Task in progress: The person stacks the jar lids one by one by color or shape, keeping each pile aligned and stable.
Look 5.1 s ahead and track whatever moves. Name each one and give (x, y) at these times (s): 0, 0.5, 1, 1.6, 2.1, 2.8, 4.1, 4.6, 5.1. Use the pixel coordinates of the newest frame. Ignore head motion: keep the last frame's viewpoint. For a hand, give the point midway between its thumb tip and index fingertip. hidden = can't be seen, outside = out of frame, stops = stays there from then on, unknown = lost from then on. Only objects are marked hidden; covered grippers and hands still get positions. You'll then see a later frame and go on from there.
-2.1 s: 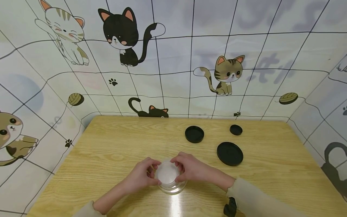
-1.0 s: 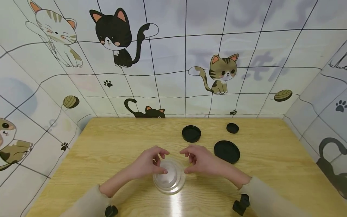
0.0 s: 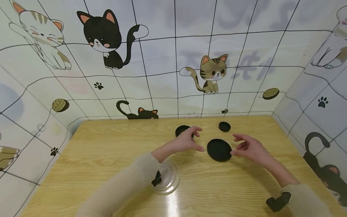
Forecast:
large black lid: (220, 150) (220, 150) (219, 150) (218, 150) (216, 149) (212, 170) (212, 174) stops
left hand: (206, 140) (210, 144) (211, 147) (212, 149) (210, 149) (206, 172) (193, 136) (180, 129) (181, 133)
right hand: (234, 144) (234, 149) (230, 151) (227, 152) (226, 152) (222, 171) (217, 143) (196, 132) (192, 134)

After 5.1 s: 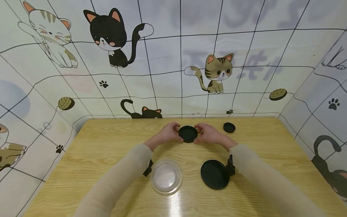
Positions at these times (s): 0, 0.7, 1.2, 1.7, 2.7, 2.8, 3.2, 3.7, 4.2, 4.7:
medium black lid: (188, 134) (190, 134) (202, 140) (212, 159) (214, 172) stops
left hand: (185, 133) (187, 134) (198, 141) (206, 160) (210, 175) (210, 175) (209, 173) (220, 137) (223, 125) (224, 126)
right hand: (196, 134) (199, 135) (212, 141) (221, 160) (223, 175) (223, 175) (223, 174) (233, 142) (237, 125) (236, 129)

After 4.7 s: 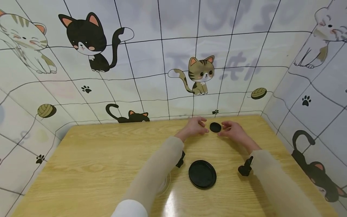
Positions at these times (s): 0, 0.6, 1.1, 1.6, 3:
small black lid: (215, 127) (214, 127) (214, 127) (214, 128) (195, 173)
left hand: (210, 126) (214, 128) (214, 128) (215, 128) (195, 174)
right hand: (222, 129) (220, 129) (219, 128) (221, 129) (202, 173)

